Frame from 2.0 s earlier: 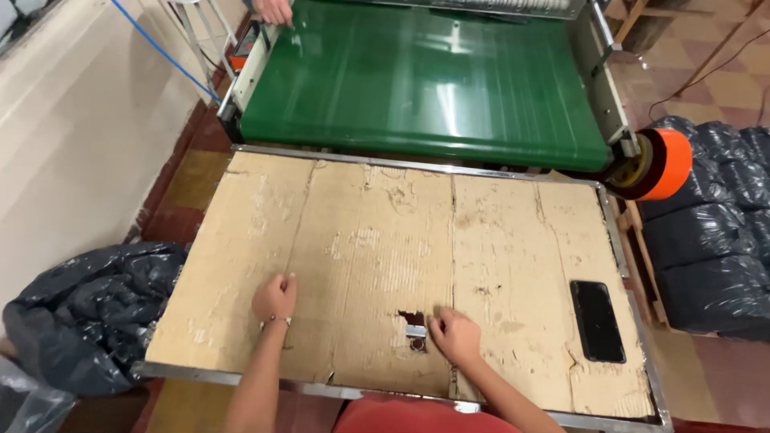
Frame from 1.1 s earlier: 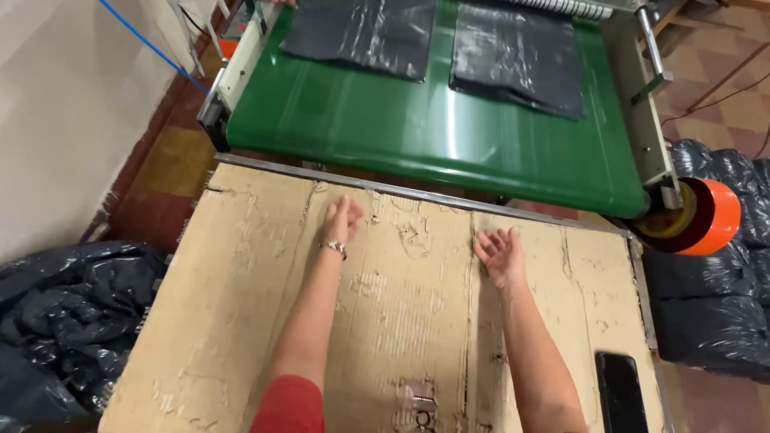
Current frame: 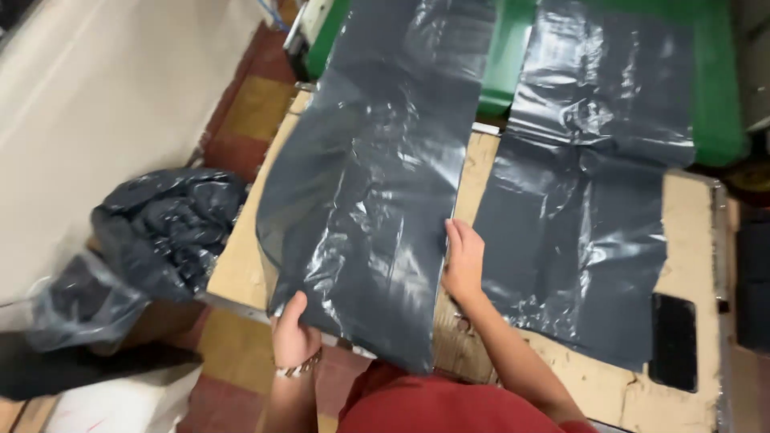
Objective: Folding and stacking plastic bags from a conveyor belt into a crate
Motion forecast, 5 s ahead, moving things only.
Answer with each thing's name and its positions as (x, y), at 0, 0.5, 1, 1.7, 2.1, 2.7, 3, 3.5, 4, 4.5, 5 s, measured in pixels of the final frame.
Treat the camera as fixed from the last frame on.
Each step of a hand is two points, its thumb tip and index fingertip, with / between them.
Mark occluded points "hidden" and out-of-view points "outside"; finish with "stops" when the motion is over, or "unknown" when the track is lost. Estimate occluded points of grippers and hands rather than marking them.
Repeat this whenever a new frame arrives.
dark grey plastic bag bundle: (379, 180) (346, 291) (367, 206) (350, 210) (359, 210) (371, 205) (367, 196) (367, 191) (386, 196) (353, 226) (352, 247)
left hand: (308, 316)/(305, 292) (269, 269)/(252, 289) (300, 247)/(294, 260) (301, 275)/(288, 283) (297, 268)/(286, 283) (301, 237)/(294, 247) (298, 275)/(287, 268) (316, 250)/(310, 229) (398, 234)/(397, 214) (304, 179)/(332, 193) (313, 227)/(301, 211)
right hand: (443, 253)/(449, 222) (431, 354)/(439, 338) (467, 241)/(480, 242) (462, 248)/(472, 255) (453, 266)/(461, 277) (469, 230)/(475, 231) (449, 297)/(472, 285) (459, 284)/(477, 265) (452, 160)/(480, 133) (436, 243)/(436, 243) (444, 319)/(439, 285)

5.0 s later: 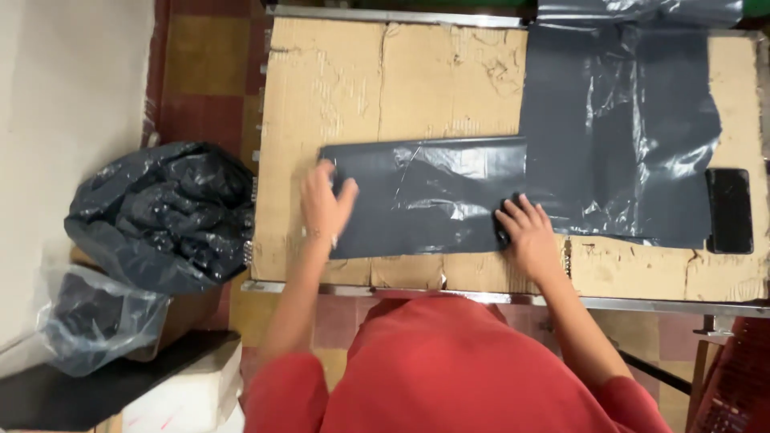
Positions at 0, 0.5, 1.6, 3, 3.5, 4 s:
dark grey plastic bag bundle: (423, 198) (431, 204) (442, 201) stops
dark grey plastic bag bundle: (623, 114) (623, 114) (636, 121) (686, 185) (568, 152) (588, 151)
left hand: (352, 184)/(333, 169) (384, 278)/(377, 277) (444, 202)/(445, 160) (545, 143)/(551, 164) (497, 128)/(484, 123) (576, 155)/(569, 131)
right hand: (509, 246)/(498, 213) (408, 255)/(398, 234) (570, 230)/(610, 194) outside (661, 114)/(669, 112) (666, 107)/(692, 103)

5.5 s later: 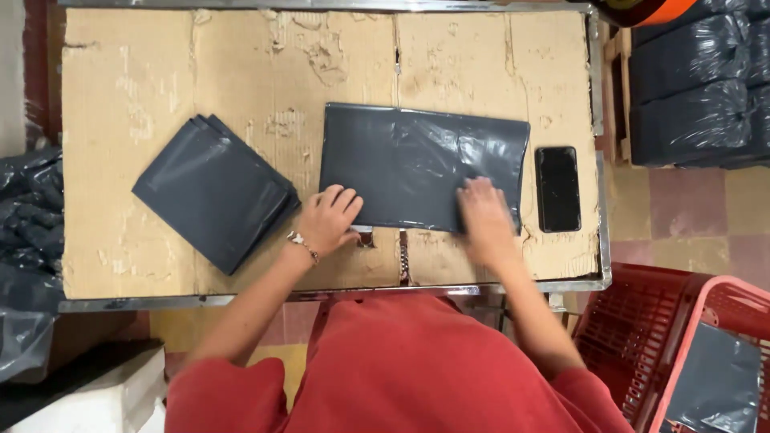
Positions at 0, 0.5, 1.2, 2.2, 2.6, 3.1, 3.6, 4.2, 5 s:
dark grey plastic bag bundle: (217, 192) (217, 192) (217, 192) (205, 202) (210, 202) (354, 401) outside (701, 387) (720, 411)
dark grey plastic bag bundle: (423, 168) (443, 227) (484, 224) (230, 192) (230, 195) (351, 348) outside (686, 368) (709, 393)
left hand: (362, 232)/(357, 204) (446, 203)/(433, 218) (454, 198)/(450, 187) (195, 159)/(176, 154) (211, 165)/(194, 150) (327, 337)/(337, 316) (567, 383)/(586, 375) (431, 290)/(436, 283) (330, 268)/(335, 261)
right hand: (461, 230)/(458, 196) (430, 296)/(426, 274) (493, 251)/(495, 246) (273, 217)/(289, 191) (201, 290)/(200, 253) (386, 341)/(377, 312) outside (692, 399)/(698, 415) (707, 347)/(739, 348)

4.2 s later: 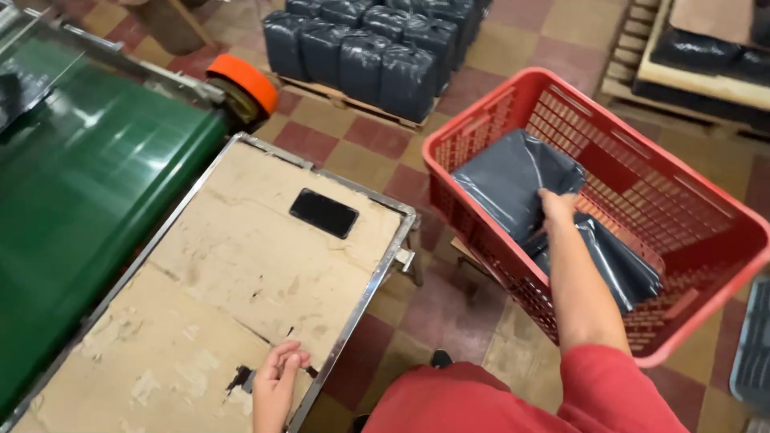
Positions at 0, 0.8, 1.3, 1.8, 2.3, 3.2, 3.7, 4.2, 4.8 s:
left hand: (295, 356)/(300, 347) (243, 429)/(249, 420) outside outside (22, 409)/(60, 385) outside outside outside outside
right hand: (542, 188)/(560, 189) (480, 167)/(494, 146) (293, 253)/(289, 253) (225, 282)/(223, 283) (167, 236)/(165, 245) (187, 388)/(202, 385) (213, 430)/(215, 402) (219, 430)/(234, 410) outside/(230, 432)

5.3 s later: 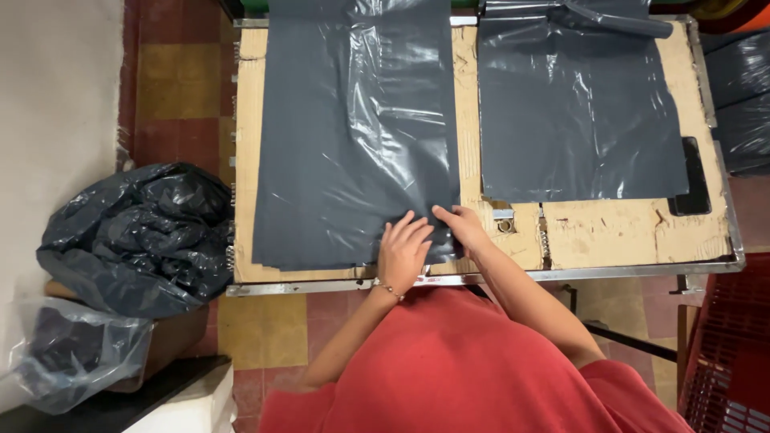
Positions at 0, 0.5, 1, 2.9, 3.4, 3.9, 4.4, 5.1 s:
dark grey plastic bag bundle: (357, 126) (379, 136) (462, 208) (402, 146) (403, 148) (398, 180) (419, 191) (415, 194)
left hand: (429, 240)/(431, 228) (330, 264)/(333, 251) (271, 340)/(264, 362) (292, 140)/(297, 143) (405, 160)/(390, 128) (373, 259)/(363, 263) (358, 185)/(360, 190) (383, 154)/(380, 143)
right hand: (428, 208)/(438, 212) (468, 207)/(479, 172) (602, 273)/(598, 260) (502, 190)/(483, 183) (392, 154)/(399, 118) (384, 268)/(377, 238) (454, 225)/(449, 230) (453, 195)/(453, 185)

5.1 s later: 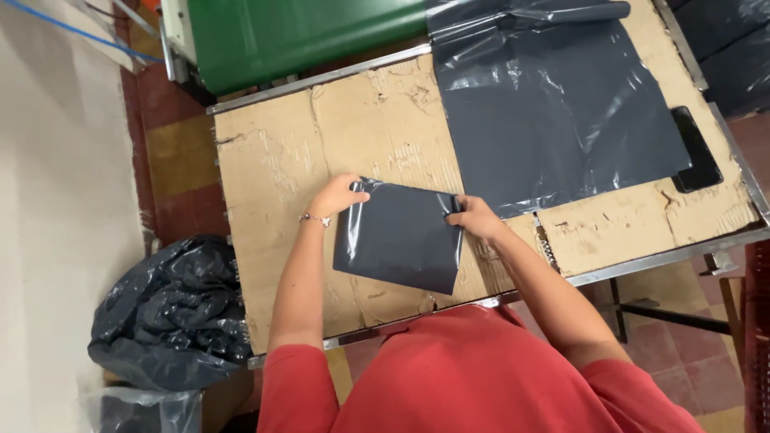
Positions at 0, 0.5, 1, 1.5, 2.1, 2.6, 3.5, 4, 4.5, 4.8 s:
dark grey plastic bag bundle: (399, 235) (359, 235) (354, 232) stops
dark grey plastic bag bundle: (553, 96) (560, 90) (551, 65) (578, 94) (604, 181) (518, 164) (536, 190) (535, 198) (566, 206) (586, 200)
left hand: (366, 197)/(362, 186) (327, 212)/(303, 206) (483, 174)/(496, 128) (570, 189)/(588, 198) (547, 142)/(549, 141) (433, 110)/(423, 113) (418, 132)/(460, 144) (477, 219)/(457, 195) (572, 239)/(558, 244) (550, 150)/(532, 170)
right hand: (442, 222)/(442, 211) (491, 210)/(515, 167) (513, 186)/(525, 182) (520, 199)/(517, 209) outside (589, 83)/(604, 72) (630, 140)/(631, 135) (625, 245)/(614, 212) (544, 280)/(540, 259) (613, 250)/(593, 249)

